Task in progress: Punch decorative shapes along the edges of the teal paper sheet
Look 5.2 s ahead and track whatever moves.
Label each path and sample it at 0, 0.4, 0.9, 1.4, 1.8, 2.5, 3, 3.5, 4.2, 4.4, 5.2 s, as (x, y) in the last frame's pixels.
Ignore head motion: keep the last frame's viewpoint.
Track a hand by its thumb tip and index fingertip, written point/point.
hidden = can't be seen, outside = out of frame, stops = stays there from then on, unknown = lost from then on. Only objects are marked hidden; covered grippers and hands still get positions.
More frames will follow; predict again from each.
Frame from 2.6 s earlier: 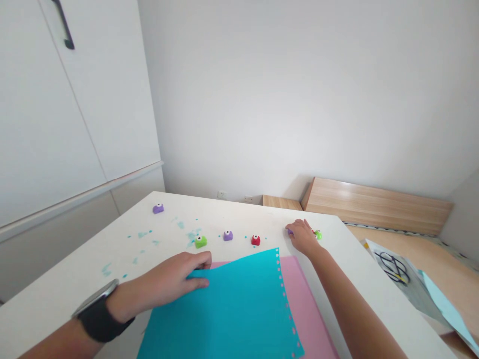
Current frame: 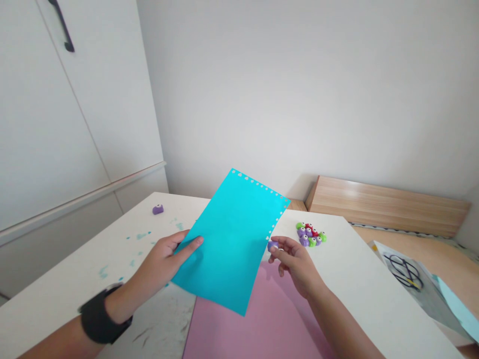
teal paper sheet: (231, 240) (230, 240) (230, 240) (232, 246) (231, 245) (231, 242) (230, 242) (230, 245) (227, 238) (225, 238) (223, 236)
purple craft punch: (273, 246) (274, 247) (274, 246) (271, 248) (270, 248) (270, 247) (271, 249) (270, 251) (279, 246) (284, 242) (276, 240)
right hand: (273, 248)/(271, 239) (273, 248)/(272, 240) (274, 248)/(272, 240) (270, 251)/(270, 242) (270, 250)/(269, 245) (272, 251)/(269, 243) (270, 252)/(266, 248) (267, 254)/(265, 254) (285, 237)/(275, 238) (281, 242)/(279, 240) (275, 244)/(276, 241)

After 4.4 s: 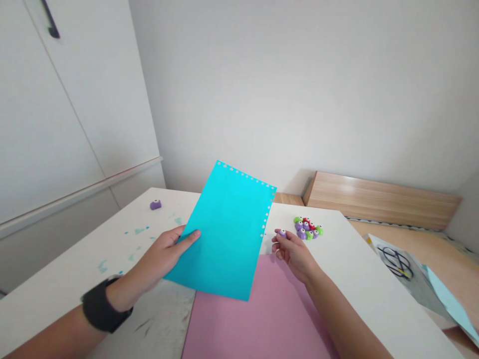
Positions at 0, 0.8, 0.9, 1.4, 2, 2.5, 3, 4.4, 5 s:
teal paper sheet: (223, 231) (221, 229) (221, 231) (223, 231) (181, 187) (173, 184) (180, 187) (226, 234) (228, 239)
purple craft punch: (281, 234) (273, 234) (272, 234) (272, 234) (272, 234) (259, 234) hidden hidden hidden
purple craft punch: (302, 235) (302, 235) (302, 235) (300, 234) (289, 235) (285, 238) (285, 238) (270, 237) (265, 241)
left hand: (200, 232)/(205, 225) (199, 230)/(204, 224) (199, 231)/(204, 225) (200, 232)/(206, 226) (166, 204)/(176, 199) (157, 202)/(170, 197) (161, 208)/(167, 198) (201, 235)/(207, 227) (201, 236)/(208, 229)
right hand: (278, 234)/(277, 233) (273, 237)/(274, 234) (272, 236)/(274, 230) (301, 232)/(303, 230) (288, 235)/(287, 231) (247, 247)/(255, 225) unknown

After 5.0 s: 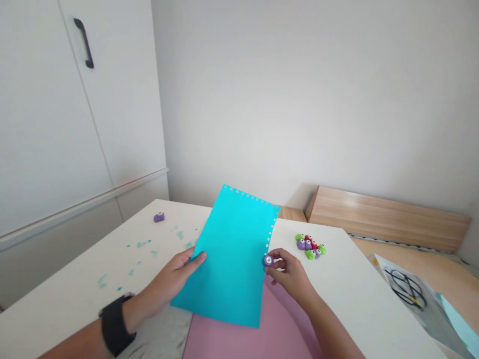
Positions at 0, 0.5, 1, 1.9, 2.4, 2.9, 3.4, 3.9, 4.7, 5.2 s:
teal paper sheet: (231, 257) (232, 292) (240, 322) (248, 308) (252, 301) (253, 299) (252, 296) (252, 296) (254, 297) (248, 296)
purple craft punch: (268, 261) (271, 281) (287, 322) (296, 332) (299, 331) (300, 331) (300, 333) (300, 334) (303, 332) (313, 318)
left hand: (205, 254)/(211, 247) (214, 280)/(226, 256) (223, 319)/(232, 268) (227, 307)/(239, 284) (227, 306)/(239, 286) (227, 306)/(237, 290) (227, 305)/(236, 294) (228, 310)/(239, 292) (228, 312)/(239, 293) (226, 299)/(235, 278)
right hand: (266, 268)/(267, 259) (270, 292)/(275, 283) (284, 335)/(287, 320) (295, 340)/(293, 320) (300, 342)/(297, 318) (300, 340)/(296, 324) (300, 342)/(296, 325) (298, 344)/(296, 326) (301, 343)/(299, 322) (326, 324)/(313, 312)

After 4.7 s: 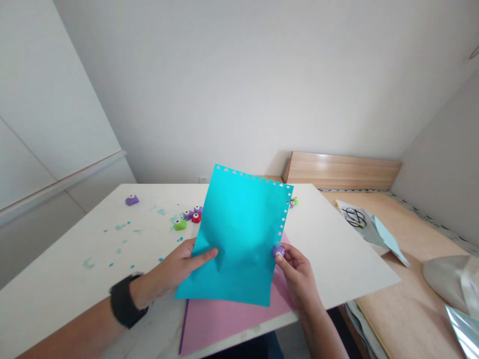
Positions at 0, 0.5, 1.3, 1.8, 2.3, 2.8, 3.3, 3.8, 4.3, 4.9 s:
teal paper sheet: (239, 238) (234, 240) (197, 211) (172, 191) (176, 193) (168, 189) (151, 183) (145, 185) (194, 205) (209, 231)
purple craft punch: (278, 251) (286, 242) (236, 205) (232, 209) (238, 208) (224, 218) (202, 219) (212, 218) hidden hidden
right hand: (277, 257)/(276, 247) (294, 243)/(286, 239) (234, 200)/(235, 203) (221, 212)/(224, 213) (229, 211)/(230, 211) (219, 213)/(222, 214) (200, 223)/(204, 214) (212, 223)/(216, 217) (234, 209)/(236, 206) (284, 206)/(288, 202)

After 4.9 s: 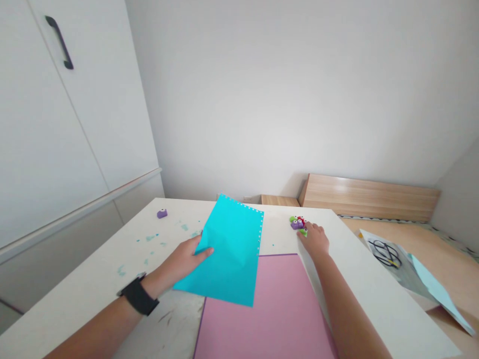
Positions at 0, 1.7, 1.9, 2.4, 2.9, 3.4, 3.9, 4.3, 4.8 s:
teal paper sheet: (227, 251) (229, 272) (228, 265) (229, 254) (231, 259) (231, 256) (230, 246) (229, 242) (229, 240)
green craft punch: (303, 232) (270, 241) (271, 236) (276, 232) (278, 239) (279, 239) (273, 237) (268, 236) (267, 237)
left hand: (213, 251)/(215, 235) (220, 249)/(220, 248) (217, 243)/(218, 238) (214, 236)/(217, 233) (216, 238)/(221, 235) (216, 237)/(221, 232) (213, 235)/(216, 231) (212, 235)/(212, 234) (210, 235)/(212, 233)
right hand: (301, 232)/(305, 228) (267, 247)/(269, 241) (269, 241)/(270, 236) (274, 234)/(274, 236) (278, 232)/(272, 232) (277, 231)/(274, 232) (272, 235)/(270, 234) (271, 238)/(270, 233) (269, 240)/(266, 235)

